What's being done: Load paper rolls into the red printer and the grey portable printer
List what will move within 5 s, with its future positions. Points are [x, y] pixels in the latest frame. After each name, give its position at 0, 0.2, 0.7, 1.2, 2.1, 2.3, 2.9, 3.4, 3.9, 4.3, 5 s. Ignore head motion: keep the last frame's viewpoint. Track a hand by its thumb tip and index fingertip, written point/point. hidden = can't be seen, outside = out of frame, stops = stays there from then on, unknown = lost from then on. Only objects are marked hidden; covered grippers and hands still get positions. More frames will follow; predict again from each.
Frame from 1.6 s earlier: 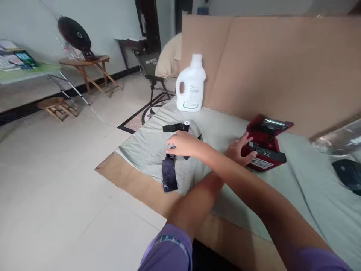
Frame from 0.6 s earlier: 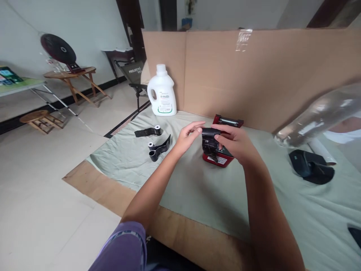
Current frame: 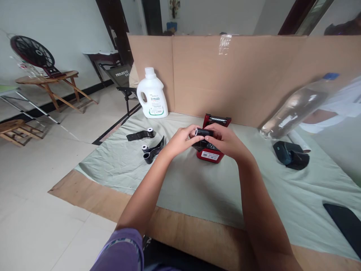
black paper roll: [203, 133] [203, 134] [202, 134] [202, 134] [201, 135] [200, 133] [202, 133] [204, 132] [216, 135] [213, 143] [217, 145]
left hand: [203, 137]/[202, 133] [203, 136]/[194, 139] [201, 134]/[190, 138] [202, 127]/[191, 135] [201, 127]/[192, 136] [204, 132]/[201, 131] [206, 133]/[200, 133] [209, 133]/[203, 131] [213, 141]/[208, 126] [206, 139]/[207, 133] [209, 150]/[217, 149]
right hand: [207, 138]/[203, 133] [206, 138]/[201, 134] [204, 137]/[200, 135] [210, 136]/[207, 128] [207, 133]/[201, 130] [207, 133]/[202, 129] [206, 133]/[205, 135] [209, 132]/[209, 131] [220, 131]/[220, 130] [218, 136]/[215, 136] [230, 123]/[229, 124]

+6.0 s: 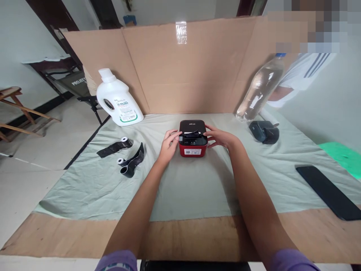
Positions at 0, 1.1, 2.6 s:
red printer with black lid: [193, 139] [193, 139] [126, 128]
black paper roll with long tail: [125, 143] [119, 149] [119, 150]
left hand: [178, 137]/[182, 134] [123, 146]/[120, 145] [110, 124]/[113, 121]
right hand: [203, 136]/[200, 126] [209, 134]/[205, 132] [134, 136]/[135, 125]

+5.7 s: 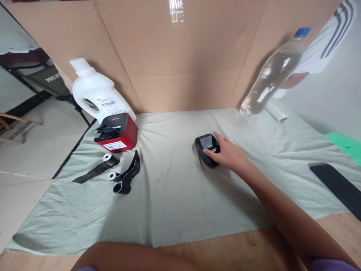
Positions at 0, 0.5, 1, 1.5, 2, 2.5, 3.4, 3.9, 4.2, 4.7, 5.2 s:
grey portable printer: [207, 149] [204, 149] [197, 157] [200, 159] [200, 158] [200, 157] [200, 157] [200, 158] [200, 158] [199, 157] [199, 154]
right hand: [206, 149]/[215, 133] [200, 159]/[209, 135] [191, 162]/[208, 140] [218, 148]/[214, 144] [214, 154]/[207, 147] [214, 154]/[208, 144] stops

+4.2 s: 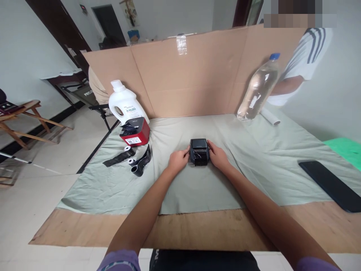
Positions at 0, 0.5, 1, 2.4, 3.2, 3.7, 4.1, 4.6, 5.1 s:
black paper roll: hidden hidden [198, 150] hidden [99, 187] stops
black paper roll: [133, 162] [133, 162] [133, 162] [133, 162] [131, 161] [158, 142] [187, 152] [188, 152] [198, 143]
left hand: [187, 154]/[190, 147] [186, 152]/[190, 142] [184, 148]/[188, 137] unknown
right hand: [210, 149]/[206, 140] [209, 149]/[206, 140] [209, 151]/[206, 141] [209, 150]/[206, 141] [209, 150]/[206, 141] [207, 134]/[205, 125] [197, 148]/[194, 147] [194, 151]/[192, 151] [204, 139]/[203, 139]

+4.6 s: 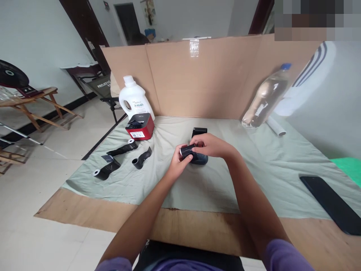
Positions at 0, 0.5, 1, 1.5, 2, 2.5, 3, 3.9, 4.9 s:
grey portable printer: [200, 152] [200, 152] [200, 152] [200, 152] [197, 148] [197, 149] [196, 154] [205, 152] [267, 139]
black paper roll: [188, 151] [199, 144] [198, 145] [198, 144] [198, 146] [198, 146] hidden hidden hidden
left hand: [194, 155]/[188, 147] [200, 160]/[190, 147] [201, 161]/[192, 150] [201, 161]/[192, 150] [201, 165]/[202, 163] [201, 168]/[203, 167] [200, 168]/[203, 168] [200, 143]/[200, 152] [259, 137]/[258, 141]
right hand: [194, 150]/[192, 150] [205, 141]/[205, 141] [204, 143]/[200, 141] [204, 145]/[199, 141] [204, 137]/[206, 129] [203, 136]/[206, 126] [201, 144]/[200, 140] [210, 163]/[210, 145] [269, 150]/[272, 140]

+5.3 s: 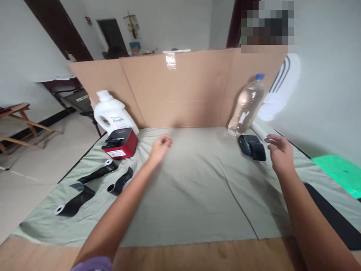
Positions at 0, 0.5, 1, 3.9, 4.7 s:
red printer with black lid: [121, 144] [123, 143] [139, 140] [190, 147] [190, 147]
left hand: [170, 141]/[172, 137] [110, 136]/[111, 138] [121, 140]/[127, 137] unknown
right hand: [267, 145]/[268, 139] [144, 151]/[146, 139] unknown

